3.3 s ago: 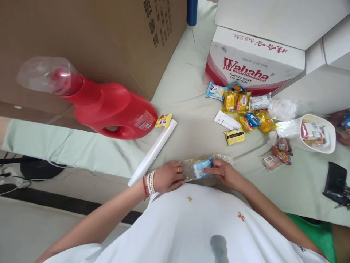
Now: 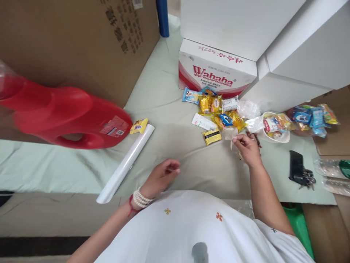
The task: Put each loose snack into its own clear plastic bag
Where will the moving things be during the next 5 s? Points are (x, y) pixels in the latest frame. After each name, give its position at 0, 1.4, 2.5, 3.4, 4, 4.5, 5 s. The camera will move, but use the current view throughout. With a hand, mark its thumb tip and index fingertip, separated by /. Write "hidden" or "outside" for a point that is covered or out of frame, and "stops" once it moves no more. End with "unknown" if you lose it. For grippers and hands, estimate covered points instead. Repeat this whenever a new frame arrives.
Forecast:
clear plastic bag: (230, 134) (192, 157) (191, 162) (203, 156) (205, 150) (196, 152) (189, 155)
left hand: (183, 170)/(181, 167) (174, 163)/(179, 164) (169, 167)/(171, 169) (184, 165)/(189, 160) (191, 162)/(191, 164) (178, 153)/(175, 155) (175, 147)/(173, 152)
right hand: (231, 140)/(231, 141) (203, 147)/(205, 149) (211, 144)/(212, 137) (219, 137)/(223, 135) (211, 162)/(211, 161) (205, 163)/(207, 161) (195, 165)/(192, 164)

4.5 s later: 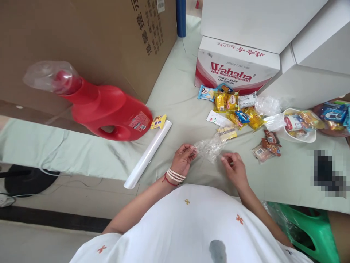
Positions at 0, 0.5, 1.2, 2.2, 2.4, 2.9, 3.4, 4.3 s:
clear plastic bag: (212, 147) (206, 149) (208, 151) (207, 155) (218, 156) (203, 146) (204, 151) (212, 159)
left hand: (195, 147)/(192, 149) (193, 141)/(190, 146) (197, 146)/(194, 148) (209, 151)/(213, 157) (206, 152)/(205, 153) (201, 143)/(199, 147) (183, 142)/(178, 140) (193, 144)/(186, 146)
right hand: (221, 159)/(222, 157) (212, 159)/(209, 158) (209, 152)/(209, 152) (215, 153)/(217, 157) (240, 146)/(240, 148) (210, 150)/(209, 149) (234, 146)/(231, 147) (241, 161)/(237, 162)

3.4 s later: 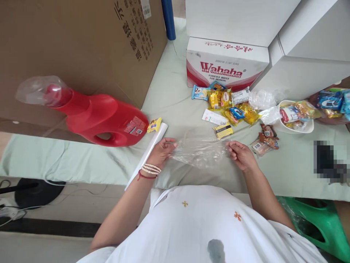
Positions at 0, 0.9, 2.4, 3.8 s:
clear plastic bag: (200, 150) (209, 158) (209, 164) (212, 157)
dark blue snack packet: (237, 113) (237, 113) (206, 155) (242, 137)
yellow snack packet with oval label: (230, 116) (230, 116) (199, 155) (210, 156)
left hand: (179, 143)/(174, 141) (188, 144)/(183, 147) (191, 171)/(188, 148) (198, 155)/(204, 148)
right hand: (230, 143)/(228, 144) (239, 157)/(236, 159) (208, 163)/(207, 152) (208, 137)/(210, 134)

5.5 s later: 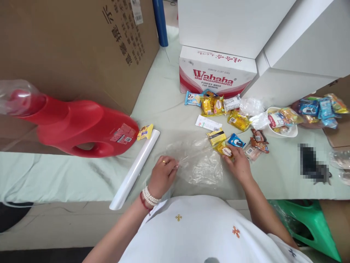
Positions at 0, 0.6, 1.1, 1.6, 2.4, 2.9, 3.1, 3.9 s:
clear plastic bag: (252, 106) (252, 106) (253, 107) (243, 135) (211, 154) (211, 152) (203, 161) (204, 156)
left hand: (176, 165)/(180, 166) (189, 167)/(191, 165) (181, 171)/(183, 169) (188, 164)/(189, 167) (190, 171)/(194, 166) (185, 154)/(184, 154) (181, 154)/(181, 155) (195, 151)/(197, 154)

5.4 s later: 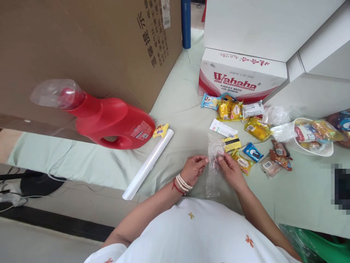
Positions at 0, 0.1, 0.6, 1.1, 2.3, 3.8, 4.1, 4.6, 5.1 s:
clear plastic bag: (214, 164) (214, 164) (217, 174) (214, 172) (207, 164) (209, 157) (203, 158) (204, 157) (201, 159)
left hand: (211, 160)/(207, 162) (212, 159)/(208, 161) (203, 158)/(200, 160) (208, 152)/(205, 157) (196, 145)/(196, 155) (183, 143)/(186, 151) (182, 144)/(185, 152) (187, 143)/(188, 152) (175, 146)/(178, 153)
right hand: (219, 159)/(217, 157) (223, 160)/(225, 153) (225, 160)/(226, 161) (222, 159)/(223, 164) (228, 156)/(227, 160) unknown

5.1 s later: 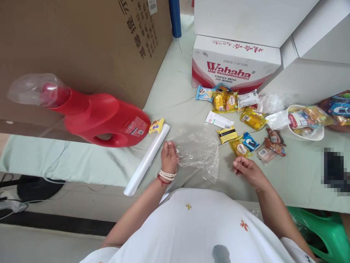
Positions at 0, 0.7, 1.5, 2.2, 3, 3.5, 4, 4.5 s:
clear plastic bag: (199, 151) (200, 154) (206, 154) (224, 146) (225, 163) (208, 163) (196, 156) (203, 156)
left hand: (172, 140)/(176, 147) (171, 143)/(175, 148) (189, 145)/(186, 146) (208, 139)/(209, 140) (222, 149)/(216, 148) (194, 155)/(189, 155) (165, 169)/(164, 164) (202, 161)/(203, 147)
right hand: (233, 161)/(235, 166) (215, 136)/(218, 137) (234, 135)/(239, 141) (240, 152)/(240, 158) (239, 173)/(238, 179) (199, 150)/(194, 143) (201, 137)/(196, 129) (225, 124)/(230, 116)

